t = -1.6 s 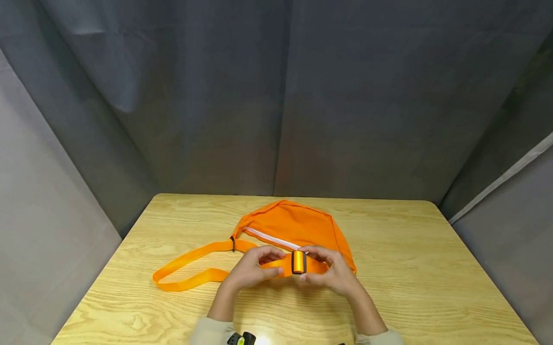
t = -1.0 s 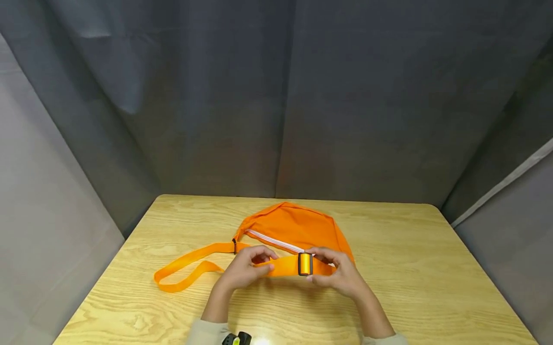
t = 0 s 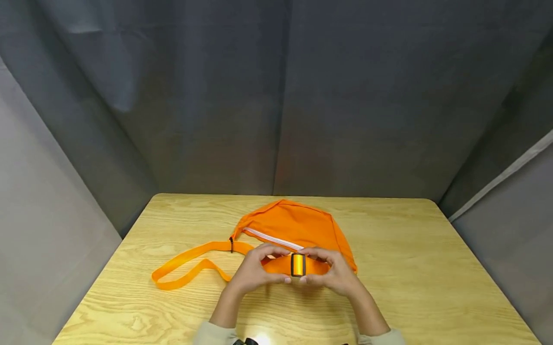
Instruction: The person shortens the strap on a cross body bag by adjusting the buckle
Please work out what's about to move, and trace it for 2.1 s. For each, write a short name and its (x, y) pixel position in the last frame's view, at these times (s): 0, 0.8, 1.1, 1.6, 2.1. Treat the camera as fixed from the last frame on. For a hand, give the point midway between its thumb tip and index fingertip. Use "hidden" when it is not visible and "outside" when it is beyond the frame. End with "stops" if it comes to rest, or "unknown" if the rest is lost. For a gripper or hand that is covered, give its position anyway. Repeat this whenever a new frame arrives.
right hand: (307, 264) (320, 264) (318, 263) (321, 264) (314, 265)

